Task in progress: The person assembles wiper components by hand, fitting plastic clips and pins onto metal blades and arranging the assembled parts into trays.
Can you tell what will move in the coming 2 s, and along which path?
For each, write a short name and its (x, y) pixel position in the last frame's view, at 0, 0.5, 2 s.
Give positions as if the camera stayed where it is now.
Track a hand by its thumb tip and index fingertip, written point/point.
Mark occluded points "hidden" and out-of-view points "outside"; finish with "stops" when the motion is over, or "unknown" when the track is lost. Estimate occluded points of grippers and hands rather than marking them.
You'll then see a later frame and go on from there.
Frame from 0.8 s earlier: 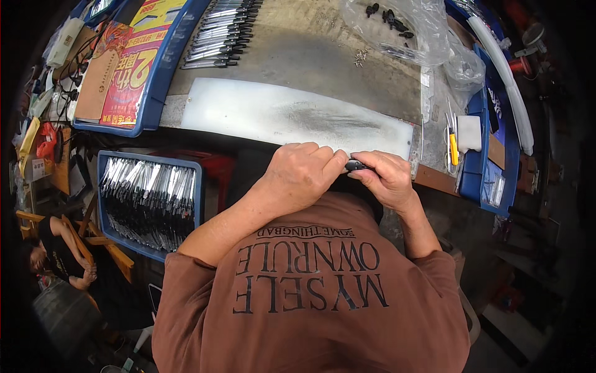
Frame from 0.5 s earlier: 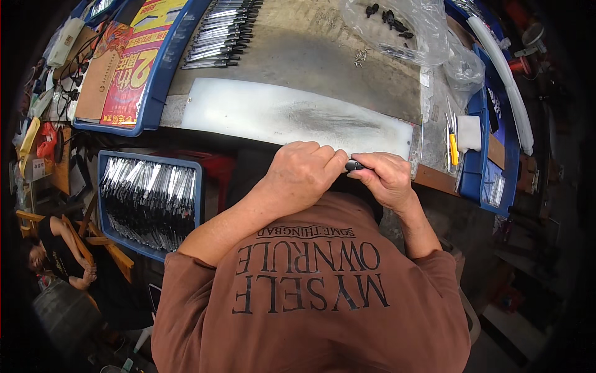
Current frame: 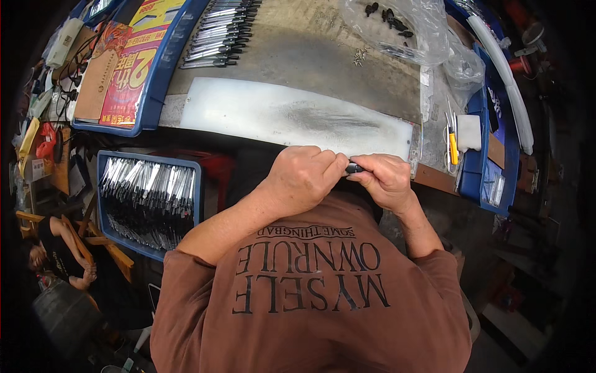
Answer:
clear pen-like part with black grip: (351, 168) (352, 167) (345, 129)
left hand: (339, 169)/(342, 160) (338, 168)/(343, 160) (336, 134)/(334, 123)
right hand: (350, 175)/(354, 162) (350, 176)/(356, 163) (381, 120)/(380, 108)

